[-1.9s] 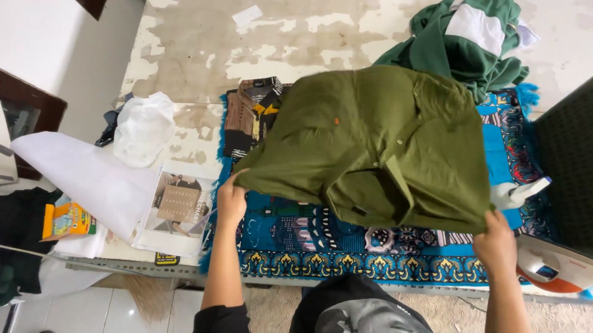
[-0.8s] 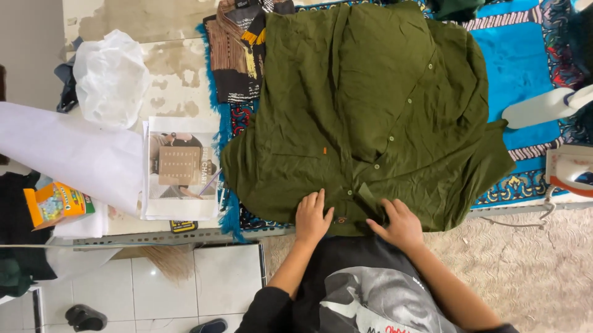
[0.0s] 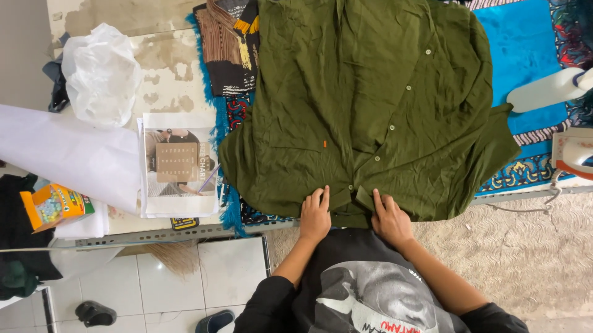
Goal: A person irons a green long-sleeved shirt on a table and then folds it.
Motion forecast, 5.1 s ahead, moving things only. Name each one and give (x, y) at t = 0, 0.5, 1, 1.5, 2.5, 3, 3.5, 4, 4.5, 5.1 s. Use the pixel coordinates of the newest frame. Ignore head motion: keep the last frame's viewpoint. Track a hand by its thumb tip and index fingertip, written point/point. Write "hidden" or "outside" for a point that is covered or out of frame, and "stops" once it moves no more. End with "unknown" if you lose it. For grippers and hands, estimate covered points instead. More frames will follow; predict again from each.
left hand: (325, 207)/(328, 186) (327, 206)/(327, 187) (346, 221)/(347, 210) (387, 209)/(375, 213) (348, 244)/(342, 238) (353, 166)/(348, 156) (347, 165)/(344, 160) (357, 162)/(357, 157) (362, 164)/(360, 158) (363, 170)/(360, 162)
right hand: (375, 213)/(374, 189) (380, 215)/(379, 195) (432, 193)/(436, 180) (488, 159)/(498, 153) (415, 160)/(413, 158) (375, 170)/(373, 165) (369, 168)/(369, 165) (365, 165)/(364, 160) (364, 165)/(356, 153) (365, 162)/(363, 160)

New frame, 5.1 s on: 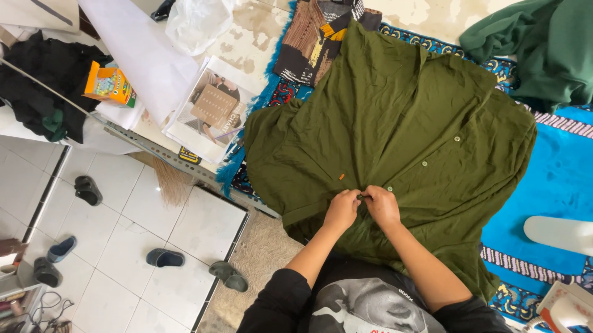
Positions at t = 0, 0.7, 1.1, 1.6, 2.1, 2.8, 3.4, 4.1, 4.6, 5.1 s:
olive green button-up shirt: (387, 155) (389, 156) (388, 153) (387, 155) (388, 163) (361, 156) (356, 159) (367, 193) (366, 193) (355, 184)
left hand: (358, 201)/(360, 193) (354, 200)/(356, 191) (345, 221)/(337, 210) (314, 242)/(315, 242) (291, 250)/(298, 243) (215, 198)/(234, 193) (291, 227)/(293, 226) (284, 267)/(292, 264) (276, 259)/(287, 249) (227, 247)/(233, 247)
right hand: (365, 198)/(365, 195) (363, 190)/(364, 195) (432, 199)/(435, 194) (467, 241)/(482, 240) (480, 238)/(490, 244) (393, 260)/(387, 261) (463, 194)/(461, 204) (493, 310)/(494, 296) (440, 229)/(446, 218) (412, 131)/(416, 129)

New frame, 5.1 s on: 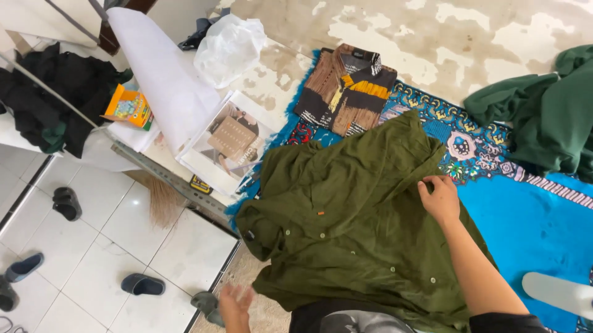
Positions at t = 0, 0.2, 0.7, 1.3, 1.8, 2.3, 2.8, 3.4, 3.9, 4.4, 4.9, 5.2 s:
olive green button-up shirt: (363, 227) (360, 226) (361, 225) (368, 254) (413, 193) (403, 201) (401, 205) (405, 204) (400, 203) (396, 192) stops
left hand: (231, 282)/(235, 282) (221, 239)/(216, 239) (300, 169)/(298, 153) (304, 174)/(307, 167) (356, 134)/(350, 112) (274, 223)/(270, 224) (263, 235)/(261, 241) (292, 230)/(289, 228) (361, 210)/(378, 197) (362, 195)/(370, 185) (339, 184)/(338, 171) (328, 177)/(333, 175)
right hand: (422, 182)/(425, 180) (424, 160)/(424, 149) (414, 180)/(411, 168) (472, 279)/(467, 272) (474, 223)/(496, 208) (474, 319)/(483, 323) outside (468, 302)/(481, 292) (496, 280)/(499, 273) (504, 210)/(514, 202) (477, 167)/(470, 161) (504, 191)/(490, 175)

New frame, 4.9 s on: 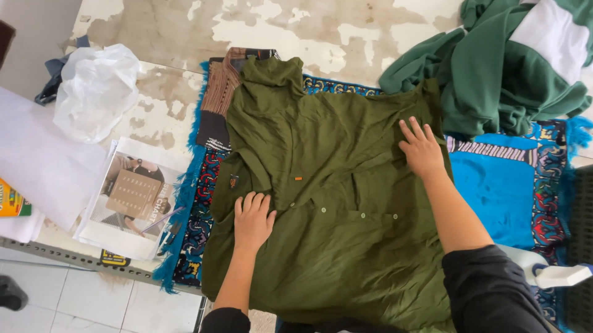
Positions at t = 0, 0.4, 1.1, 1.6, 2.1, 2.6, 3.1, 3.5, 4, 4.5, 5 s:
left hand: (272, 211)/(268, 197) (259, 207)/(265, 202) (250, 206)/(251, 200) (324, 222)/(319, 218) (322, 210)/(319, 211) (326, 212)/(323, 212) stops
right hand: (409, 150)/(402, 144) (441, 169)/(423, 156) (453, 223)/(450, 198) (329, 211)/(327, 204) (332, 209)/(331, 205) (331, 211)/(329, 209) stops

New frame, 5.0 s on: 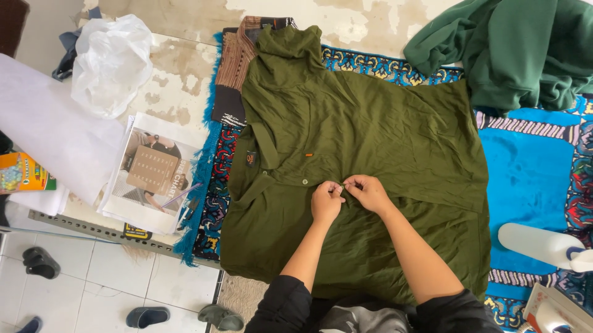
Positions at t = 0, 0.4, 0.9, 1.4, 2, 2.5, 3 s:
left hand: (340, 190)/(341, 190) (340, 190)/(340, 191) (335, 190)/(337, 190) (341, 185)/(338, 187) (341, 191)/(336, 192) (321, 195)/(316, 192) (376, 202)/(373, 200)
right hand: (346, 189)/(343, 186) (347, 191)/(344, 189) (343, 192)/(342, 188) (343, 191)/(344, 189) (345, 187)/(344, 189) (408, 196)/(407, 192) (384, 193)/(383, 188)

